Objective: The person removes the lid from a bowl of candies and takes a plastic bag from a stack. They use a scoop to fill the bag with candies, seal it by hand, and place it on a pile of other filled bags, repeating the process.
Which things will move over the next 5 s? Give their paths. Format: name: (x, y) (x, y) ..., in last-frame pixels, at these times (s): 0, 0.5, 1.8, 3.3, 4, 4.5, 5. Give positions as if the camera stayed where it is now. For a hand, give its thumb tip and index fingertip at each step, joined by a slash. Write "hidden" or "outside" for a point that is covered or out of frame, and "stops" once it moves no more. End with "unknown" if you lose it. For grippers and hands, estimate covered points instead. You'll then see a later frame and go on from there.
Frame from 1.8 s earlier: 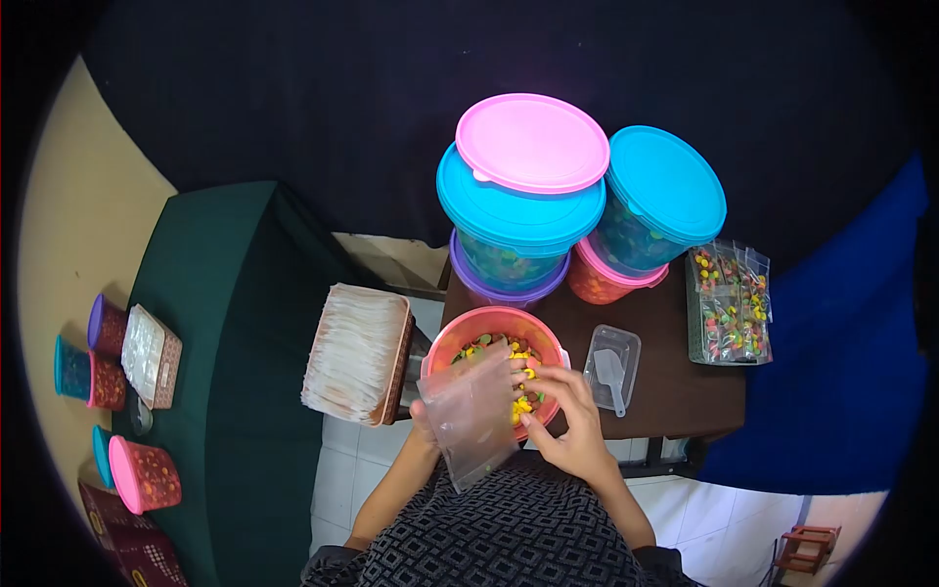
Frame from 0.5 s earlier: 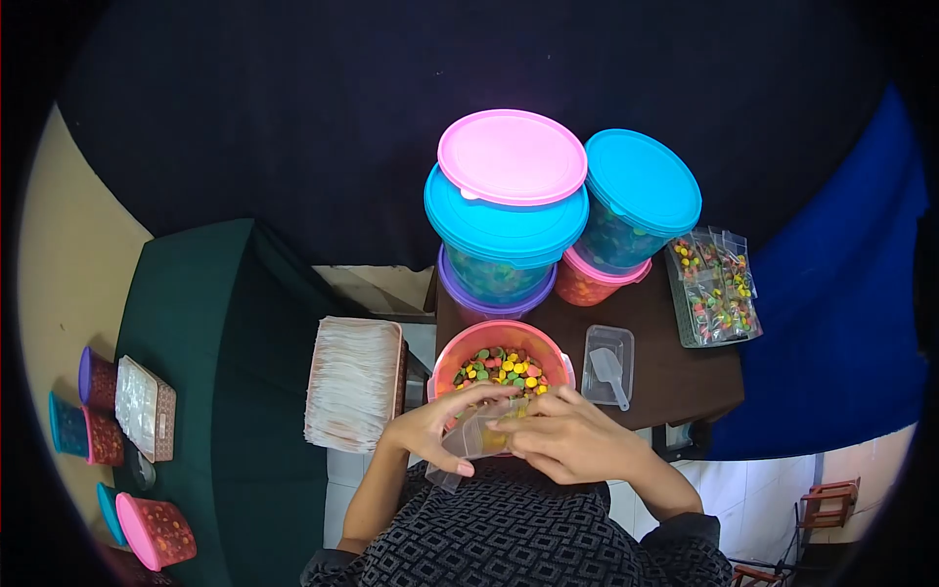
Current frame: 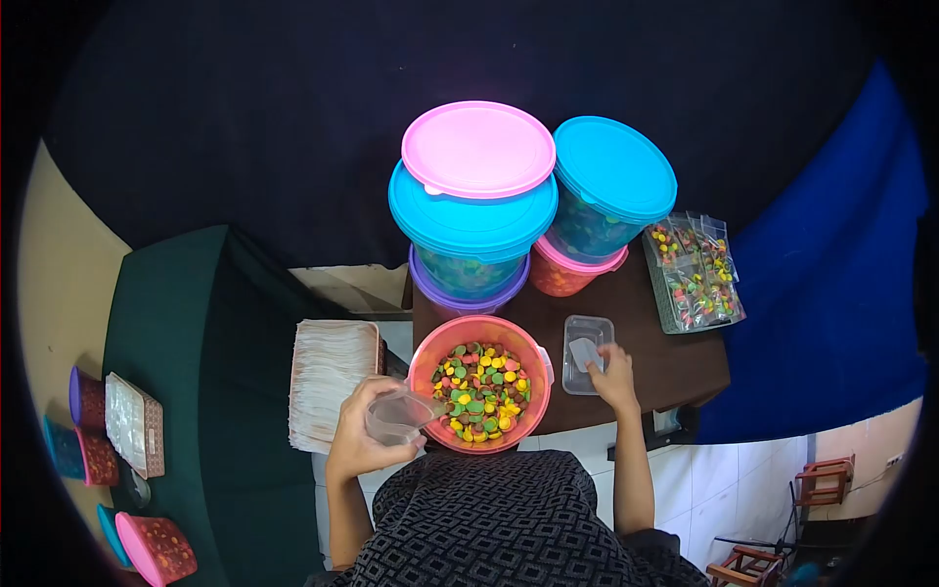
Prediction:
clear plastic zip bag: (399, 417) (422, 426) (437, 431) (443, 376) (391, 443) (389, 444) (387, 436)
translucent plastic scoop: (587, 355) (591, 339) (476, 401) (469, 347) (452, 367) (464, 410) (477, 410)
left hand: (421, 443)/(401, 392) (437, 453)/(424, 400) (452, 461)/(431, 408) (480, 395)/(425, 337) (367, 411)/(409, 404) (363, 409)/(406, 403) (370, 417)/(408, 399)
right hand: (591, 364)/(601, 351) (600, 365)/(605, 349) (489, 404)/(468, 394) (504, 340)/(501, 317) (476, 365)/(465, 349) (482, 403)/(465, 392) (499, 403)/(497, 401)

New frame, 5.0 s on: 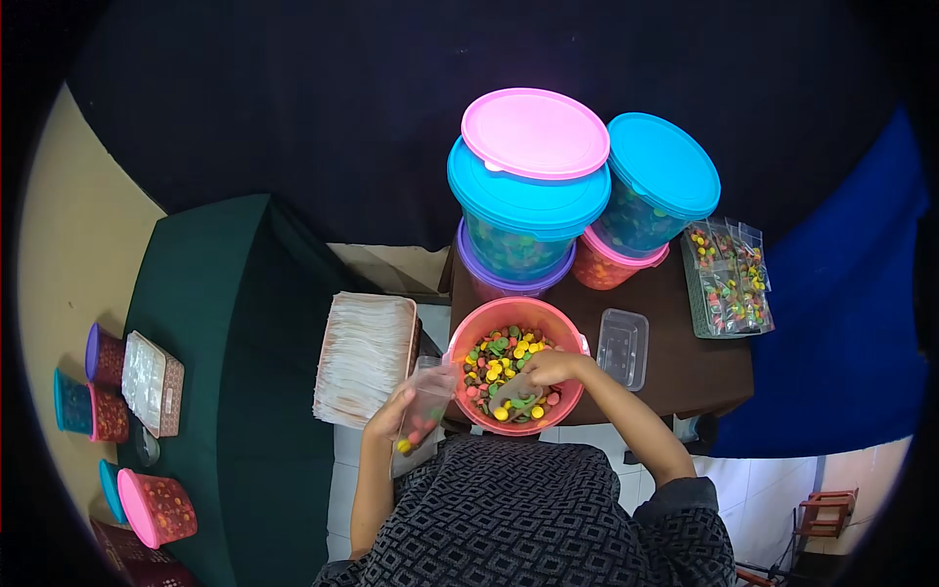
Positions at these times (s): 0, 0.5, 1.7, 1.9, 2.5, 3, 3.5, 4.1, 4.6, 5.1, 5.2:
clear plastic zip bag: (424, 406) (464, 361) (417, 376) (414, 383) (414, 389) (502, 382) (443, 378) (487, 397) (494, 401) stops
translucent plastic scoop: (512, 392) (556, 304) (532, 388) (521, 400) (518, 364) (516, 345) (544, 352) (537, 361) (531, 368) stops
left hand: (411, 385)/(448, 372) (509, 401)/(444, 319) (340, 361)/(419, 320) (343, 364)/(420, 332) (338, 383)/(399, 326) (523, 408)/(505, 318) (368, 347)/(456, 322) (444, 350)/(478, 348) (459, 363)/(469, 373) (466, 372)/(468, 369) (464, 372)/(466, 371)
right hand: (534, 386)/(532, 385) (581, 282)/(578, 288) (555, 397)/(552, 394) (532, 404)/(521, 399) (547, 353)/(544, 351) (540, 334)/(552, 313) (571, 351)/(574, 339) (523, 353)/(519, 352) (525, 360)/(509, 353) (515, 367)/(507, 367) (509, 371)/(502, 366)

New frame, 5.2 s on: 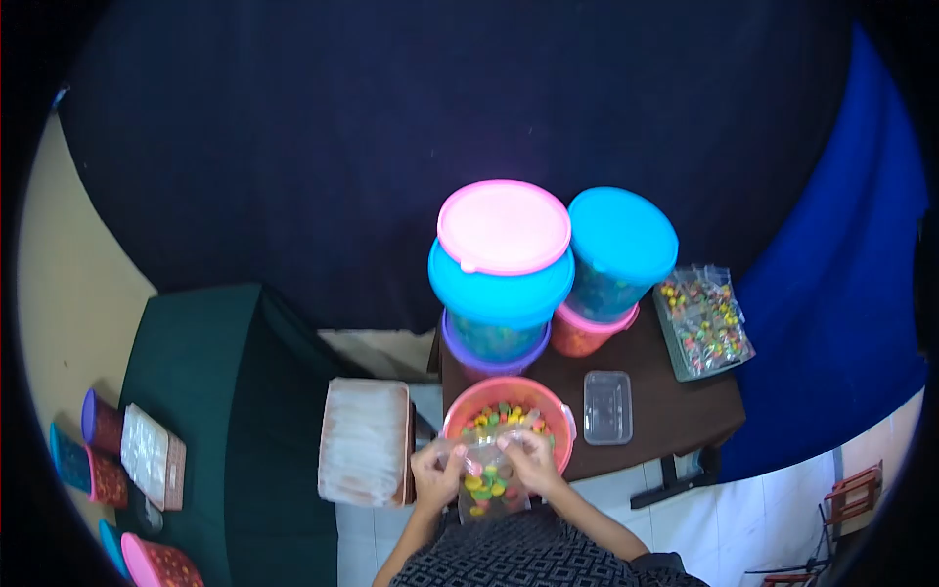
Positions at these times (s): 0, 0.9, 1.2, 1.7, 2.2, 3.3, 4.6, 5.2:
clear plastic zip bag: (491, 474) (499, 498) (561, 509) (687, 518) (736, 472) (696, 336) (709, 341) (709, 341)
left hand: (460, 447)/(462, 446) (504, 469)/(501, 469) (578, 487)/(576, 486) (720, 502)/(719, 499) (759, 442)/(759, 443) (697, 339)/(688, 340) (683, 430)/(654, 430) outside
right hand: (500, 442)/(493, 439) (514, 478)/(513, 470) (595, 499)/(591, 489) (725, 503)/(722, 500) (775, 459)/(775, 458) (760, 330)/(755, 331) (710, 389)/(707, 392) outside

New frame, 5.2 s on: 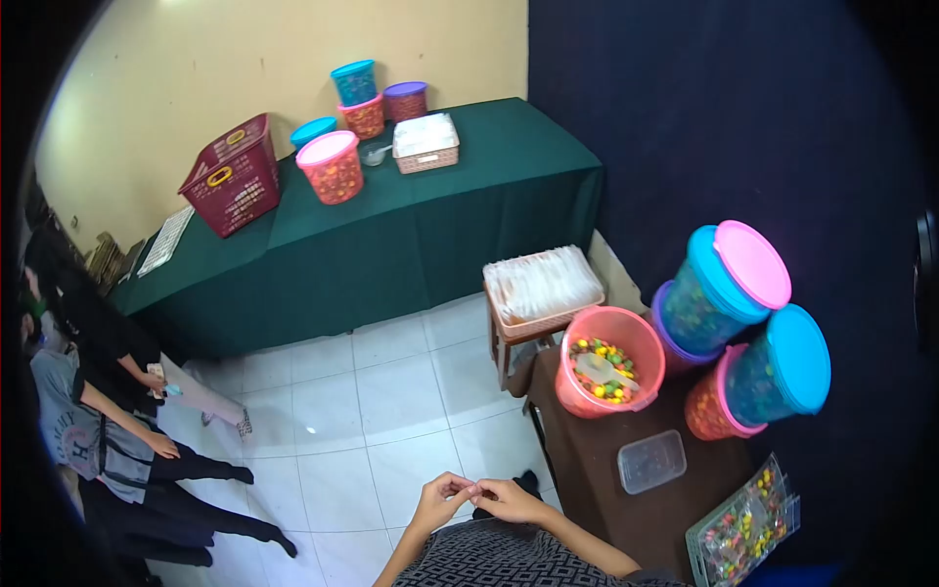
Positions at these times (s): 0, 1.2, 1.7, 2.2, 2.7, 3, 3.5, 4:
clear plastic zip bag: hidden hidden hidden hidden (613, 226) (608, 238) (635, 304) (658, 344)
left hand: (473, 489)/(472, 485) (507, 263)/(510, 262) (578, 253)/(585, 257) (580, 261)/(583, 265) (590, 218)/(592, 220) (581, 231)/(582, 232) (609, 308)/(608, 304) (634, 345)/(649, 334)
right hand: (472, 499)/(474, 497) (510, 287)/(514, 289) (491, 308)/(505, 312) (497, 304)/(508, 314) (531, 292)/(538, 300) (565, 282)/(574, 283) (639, 347)/(635, 341) (664, 372)/(662, 369)

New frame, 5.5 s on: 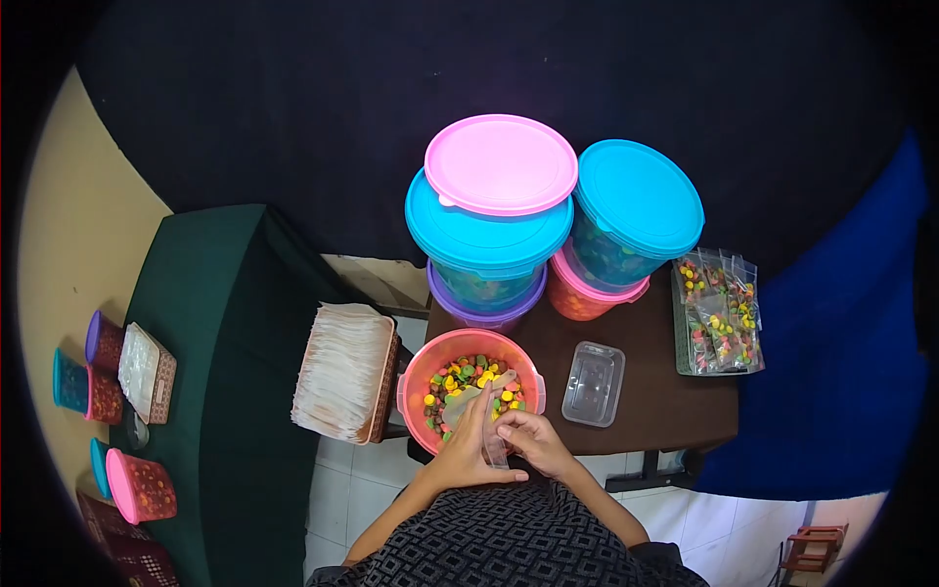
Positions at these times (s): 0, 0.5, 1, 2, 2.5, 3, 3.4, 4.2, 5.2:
translucent plastic scoop: (468, 402) (468, 402) (468, 402) (468, 402) (468, 402) (466, 408) (474, 416) (469, 420) (451, 431)
clear plastic zip bag: (494, 437) (485, 422) (495, 421) (494, 428) (489, 451) (392, 458) (411, 438) (436, 412) (411, 413)
left hand: (523, 479)/(486, 382) (512, 456)/(484, 393) (510, 447)/(480, 379) (509, 442)/(495, 397) (505, 457)/(503, 417) (430, 477)/(374, 424) (434, 462)/(395, 405) (456, 436)/(466, 388) (447, 443)/(453, 401)
right hand: (501, 428)/(491, 429) (504, 425)/(506, 424) (506, 423)/(511, 410) (500, 437)/(510, 424) (478, 476)/(474, 448) (482, 396)/(484, 382) (486, 411)/(492, 398) (488, 429)/(489, 421) (464, 425)/(476, 411)

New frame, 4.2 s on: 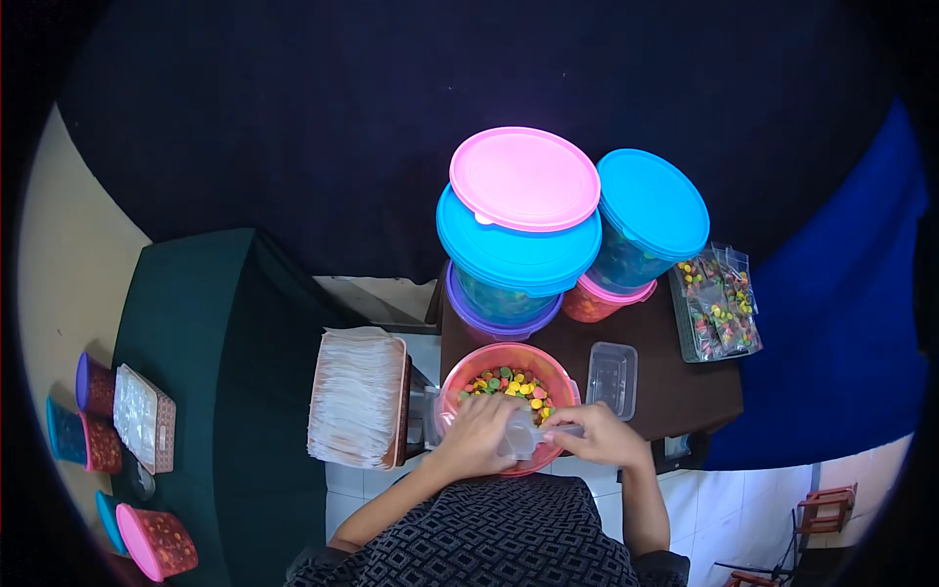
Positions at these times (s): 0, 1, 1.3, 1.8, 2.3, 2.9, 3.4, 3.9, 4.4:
translucent plastic scoop: (528, 434) (512, 448) (490, 443) (542, 399) (527, 384) (502, 375) (484, 394) (481, 397) (496, 405)
clear plastic zip bag: (491, 431) (466, 437) (460, 434) (424, 436) (412, 449) (438, 450) (436, 446) (442, 434) (443, 440)
left hand: (513, 452)/(521, 404) (505, 459)/(510, 418) (492, 460)/(488, 413) (445, 462)/(421, 415) (434, 472)/(389, 416) (463, 480)/(438, 422) (463, 477)/(434, 415) (463, 467)/(437, 410) (461, 468)/(439, 414)
right hand: (552, 440)/(549, 432) (529, 441)/(536, 425) (497, 457)/(500, 443) (598, 409)/(596, 413) (540, 400)/(549, 391) (525, 387)/(524, 373) (507, 399)/(497, 380) (496, 403)/(495, 391) (512, 402)/(506, 391)

